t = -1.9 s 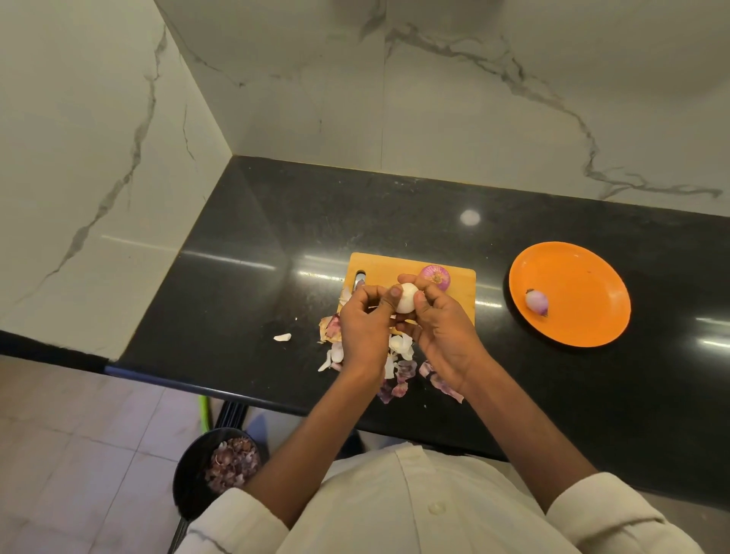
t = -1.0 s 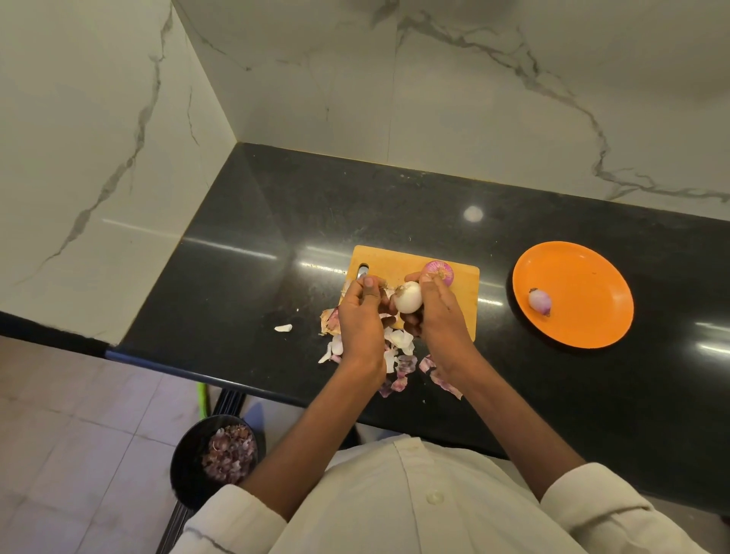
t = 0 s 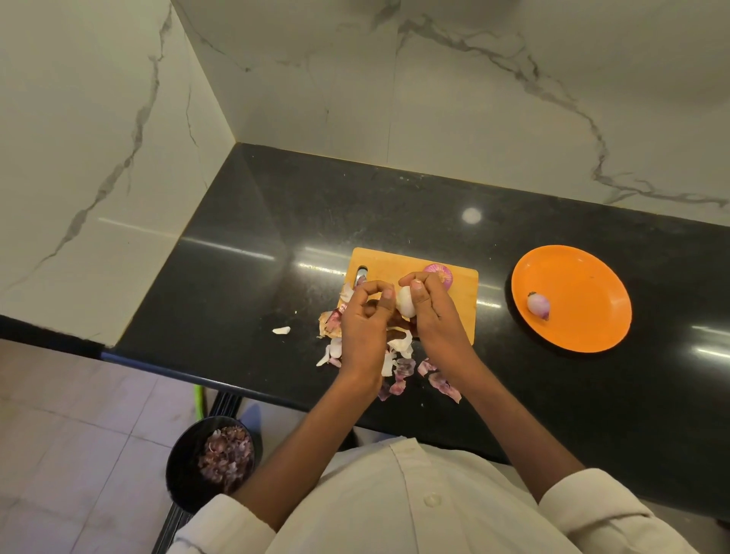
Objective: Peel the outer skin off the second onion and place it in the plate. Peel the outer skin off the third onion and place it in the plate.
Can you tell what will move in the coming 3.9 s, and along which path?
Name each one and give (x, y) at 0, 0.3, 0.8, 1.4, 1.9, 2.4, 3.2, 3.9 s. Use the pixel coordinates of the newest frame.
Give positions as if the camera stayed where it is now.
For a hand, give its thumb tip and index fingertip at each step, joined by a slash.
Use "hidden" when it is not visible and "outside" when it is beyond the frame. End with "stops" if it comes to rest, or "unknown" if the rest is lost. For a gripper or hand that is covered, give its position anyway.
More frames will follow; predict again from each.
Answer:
small white onion: (406, 302) (404, 299) (403, 300) (414, 294) (414, 302) (428, 298) (426, 303) (440, 306)
left hand: (387, 290)/(395, 295) (387, 288)/(392, 303) (389, 289)/(400, 304) (399, 287)/(397, 293) (395, 298)/(410, 300) (403, 283)/(414, 288) (410, 288)/(428, 301) (422, 294)/(437, 305)
right hand: (417, 281)/(401, 283) (411, 284)/(396, 283) (404, 299)/(395, 285) (428, 276)/(408, 279) (424, 292)/(409, 287) (442, 292)/(428, 281) (437, 294)/(421, 287) (456, 298)/(440, 287)

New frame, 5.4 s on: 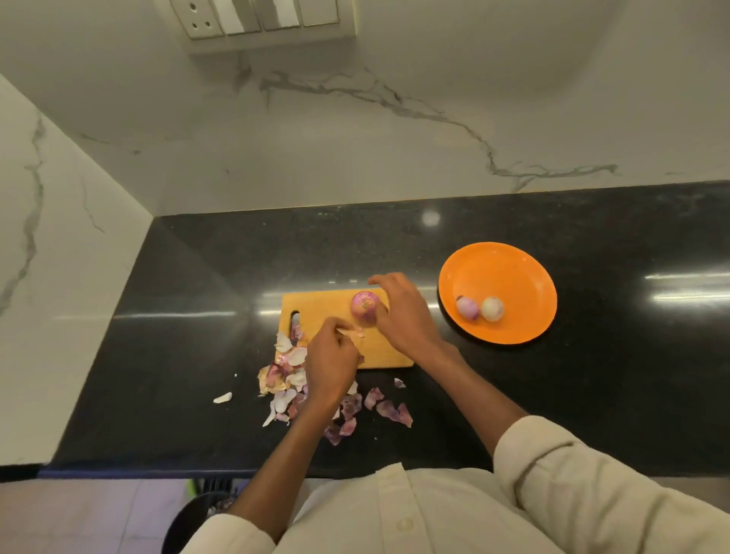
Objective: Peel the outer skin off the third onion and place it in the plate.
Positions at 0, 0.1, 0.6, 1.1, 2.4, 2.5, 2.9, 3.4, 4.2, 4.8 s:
large pink onion: (365, 306) (360, 304) (333, 316) (330, 322) (331, 337) (330, 337) (336, 318) (329, 321) (319, 325) (316, 331)
left hand: (345, 334)/(352, 334) (334, 336)/(336, 327) (307, 307)/(330, 314) (311, 320)/(323, 306) (299, 317)/(339, 321) (305, 319)/(337, 319) (320, 324)/(320, 311) (323, 329)/(316, 319) (290, 340)/(302, 320) (294, 349)/(302, 339)
right hand: (380, 303)/(373, 281) (365, 315)/(357, 285) (338, 335)/(324, 303) (331, 318)/(329, 302) (336, 328)/(332, 317) (336, 323)/(331, 315) (345, 318)/(338, 302) (341, 321)/(328, 307) (327, 322)/(316, 308) (321, 335)/(309, 312)

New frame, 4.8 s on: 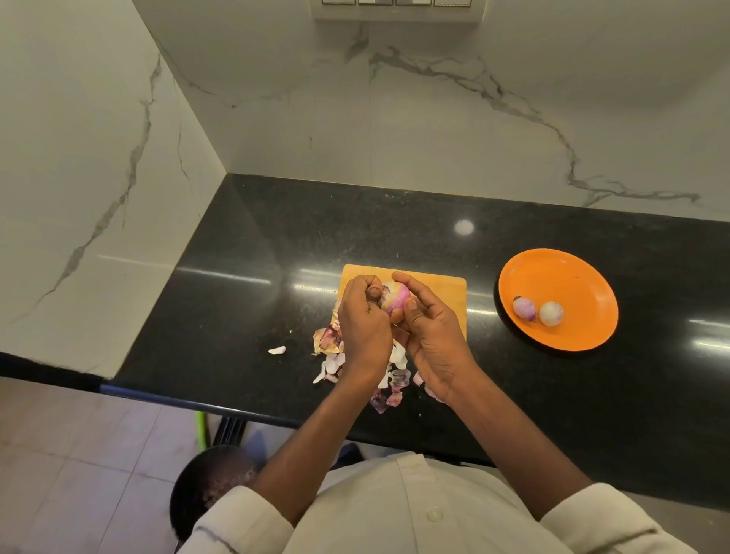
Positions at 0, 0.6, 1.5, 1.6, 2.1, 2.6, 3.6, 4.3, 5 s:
large pink onion: (395, 298) (397, 306) (417, 297) (418, 296) (421, 301) (419, 308) (420, 293) (417, 293) (401, 306)
left hand: (371, 311)/(384, 302) (381, 305)/(389, 302) (391, 289)/(395, 286) (396, 291)/(399, 285) (408, 301)/(407, 291) (401, 307)/(409, 300) (402, 298)/(402, 285) (401, 289)/(397, 284) (386, 289)/(411, 296)
right hand: (402, 302)/(393, 278) (403, 301)/(397, 285) (430, 287)/(423, 273) (430, 282)/(423, 272) (429, 277)/(417, 272) (425, 278)/(404, 285) (433, 279)/(418, 268) (433, 281)/(418, 268) (403, 301)/(403, 280)

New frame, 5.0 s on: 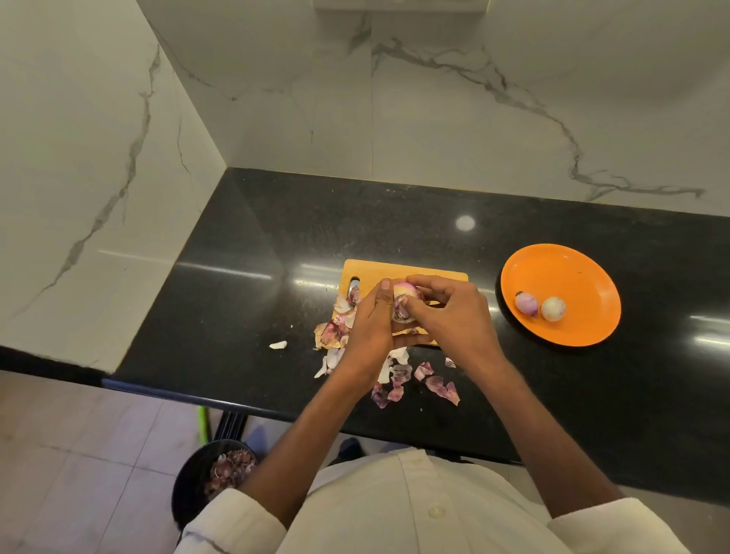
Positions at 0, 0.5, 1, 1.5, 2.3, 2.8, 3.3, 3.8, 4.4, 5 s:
large pink onion: (404, 300) (412, 304) (410, 306) (402, 292) (404, 292) (393, 285) (413, 288) (404, 295) (412, 278) (402, 280)
left hand: (389, 283)/(414, 291) (404, 282)/(420, 281) (403, 274)/(419, 276) (384, 262)/(402, 267) (388, 283)/(411, 282) (379, 281)/(393, 280) (401, 293)/(395, 282) (405, 306)/(398, 297) (400, 278)/(395, 277) (385, 275)/(392, 280)
right hand: (405, 296)/(406, 275) (405, 310)/(399, 294) (404, 298)/(395, 288) (403, 297)/(393, 278) (396, 301)/(407, 286) (396, 296)/(399, 265) (419, 285)/(406, 258) (410, 292)/(397, 270) (417, 271)/(411, 252) (407, 279)/(402, 256)

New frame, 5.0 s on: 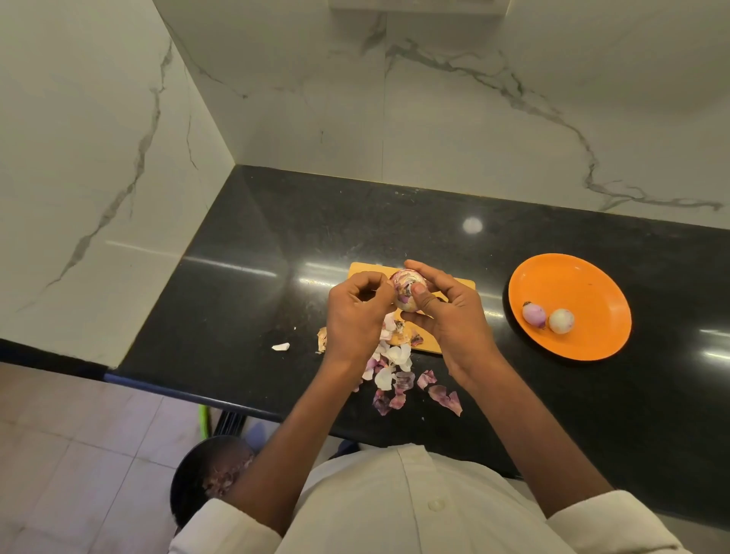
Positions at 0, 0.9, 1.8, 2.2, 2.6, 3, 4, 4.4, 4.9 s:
large pink onion: (408, 289) (404, 295) (411, 300) (410, 302) (406, 302) (409, 292) (407, 289) (407, 307) (397, 316)
left hand: (392, 283)/(398, 288) (375, 286)/(390, 291) (385, 293)/(391, 298) (381, 292)/(385, 290) (376, 302)/(382, 299) (380, 285)/(385, 285) (391, 289)/(387, 282) (394, 307)/(394, 294) (390, 321)/(384, 315)
right hand: (413, 288)/(409, 265) (410, 294)/(403, 272) (419, 299)/(411, 277) (423, 303)/(413, 280) (418, 304)/(410, 280) (423, 292)/(413, 270) (418, 291)/(409, 269) (422, 290)/(396, 288) (411, 299)/(386, 297)

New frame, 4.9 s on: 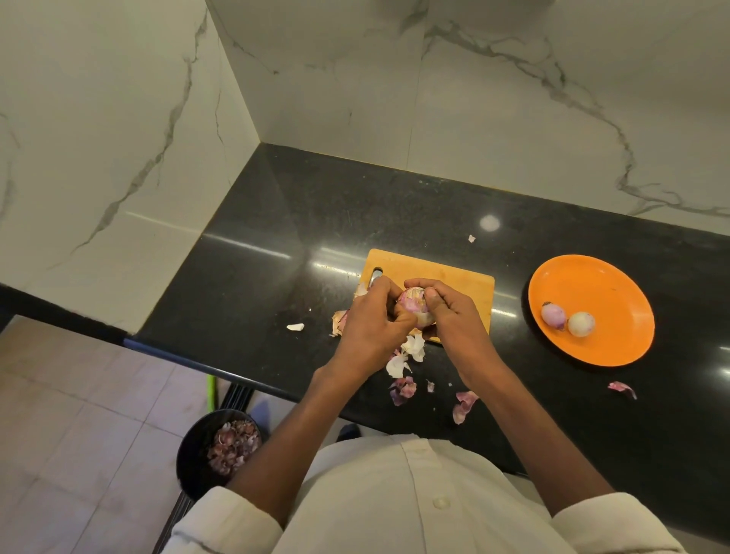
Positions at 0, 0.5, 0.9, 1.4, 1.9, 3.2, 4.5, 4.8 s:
left hand: (408, 311)/(402, 304) (404, 291)/(405, 290) (387, 288)/(401, 289) (400, 296)/(405, 302) (387, 292)/(398, 298) (396, 294)/(405, 294) (388, 286)/(391, 295) (385, 294)/(394, 289)
right hand: (431, 291)/(407, 286) (434, 289)/(413, 280) (430, 298)/(419, 278) (426, 302)/(420, 284) (424, 296)/(418, 279) (429, 290)/(419, 284) (430, 293)/(417, 278) (445, 289)/(423, 278)

